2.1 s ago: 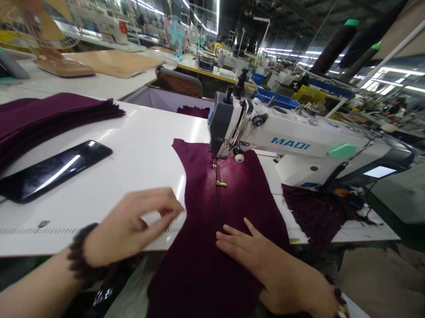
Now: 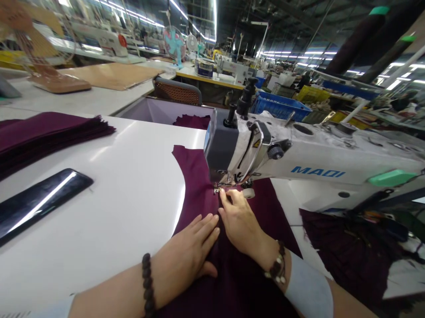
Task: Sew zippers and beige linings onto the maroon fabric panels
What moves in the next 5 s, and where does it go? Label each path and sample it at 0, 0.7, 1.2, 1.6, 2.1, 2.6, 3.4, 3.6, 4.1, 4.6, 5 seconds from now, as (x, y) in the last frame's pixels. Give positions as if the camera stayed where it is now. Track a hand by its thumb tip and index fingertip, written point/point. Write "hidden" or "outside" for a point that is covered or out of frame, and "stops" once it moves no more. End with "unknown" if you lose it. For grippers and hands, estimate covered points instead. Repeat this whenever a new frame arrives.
maroon fabric panel with zipper: (226, 234) (225, 233) (223, 225) (222, 218) (222, 205) (221, 200) (221, 198) (221, 197) (228, 218) (230, 228) (231, 229)
left hand: (214, 278)/(218, 230) (216, 291)/(222, 238) (213, 258)/(221, 222) (211, 249)/(220, 224) (211, 222)/(219, 205) (211, 209)/(216, 199) (210, 208)/(216, 199) (209, 207)/(216, 197) (219, 213)/(215, 202) (217, 217)/(214, 198) (221, 231)/(218, 193)
right hand: (222, 207)/(218, 191) (233, 238)/(221, 219) (230, 219)/(221, 202) (230, 213)/(220, 197) (228, 197)/(221, 195) (228, 194)/(224, 197) (226, 193)/(223, 195) (227, 193)/(223, 194) (235, 206)/(231, 201) (230, 213)/(231, 195) (221, 213)/(220, 195)

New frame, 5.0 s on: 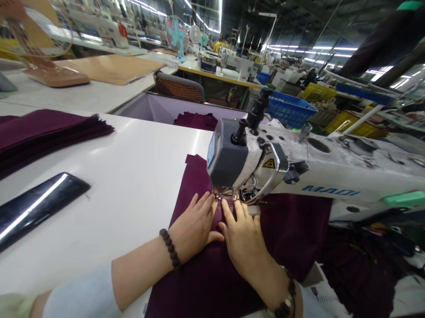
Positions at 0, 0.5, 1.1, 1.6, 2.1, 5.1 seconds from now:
left hand: (222, 242)/(220, 201) (224, 241)/(219, 200) (222, 240)/(219, 199) (225, 229)/(220, 196) (224, 228)/(217, 196) unknown

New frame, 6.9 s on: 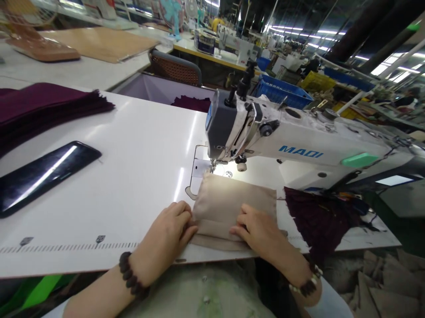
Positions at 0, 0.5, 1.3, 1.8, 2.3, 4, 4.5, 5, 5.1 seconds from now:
beige lining piece: (232, 215) (240, 225) (237, 211) (235, 213) (235, 215) hidden hidden hidden (236, 217)
maroon zipper strip: hidden hidden hidden hidden hidden hidden (332, 214) (334, 201) (269, 197)
left hand: (193, 224)/(191, 230) (204, 193)/(214, 187) (210, 196)/(210, 181) (219, 257)/(224, 237) (208, 276)/(218, 257) unknown
right hand: (232, 228)/(242, 233) (220, 216)/(210, 198) (218, 195)/(214, 178) (216, 195)/(213, 177) (215, 201)/(207, 184) (342, 233)/(323, 218) (333, 223)/(319, 210) (328, 207)/(314, 199) (275, 209)/(267, 203)

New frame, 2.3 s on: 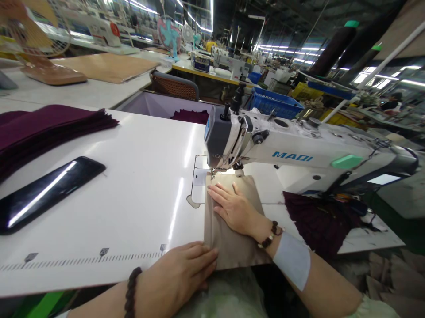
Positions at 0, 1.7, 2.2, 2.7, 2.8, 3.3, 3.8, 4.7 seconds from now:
beige lining piece: (236, 221) hidden hidden hidden (238, 223) (235, 222) (240, 220) (238, 234)
maroon zipper strip: hidden hidden (331, 216) (329, 202) (267, 200) (212, 218) (215, 221) (216, 235)
right hand: (216, 208)/(208, 192) (343, 234)/(324, 221) (333, 225)/(318, 213) (323, 208)/(311, 201) (274, 212)/(266, 207) (217, 209)/(208, 203) (218, 197)/(211, 186) (220, 211)/(211, 195)

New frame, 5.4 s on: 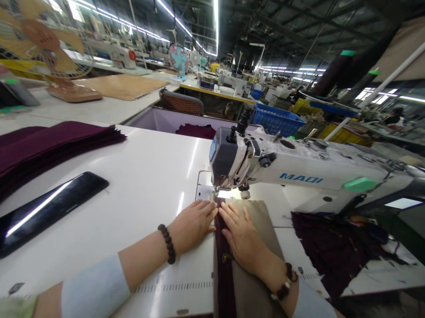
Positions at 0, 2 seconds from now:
right hand: (227, 229)/(218, 210) (226, 221)/(218, 204)

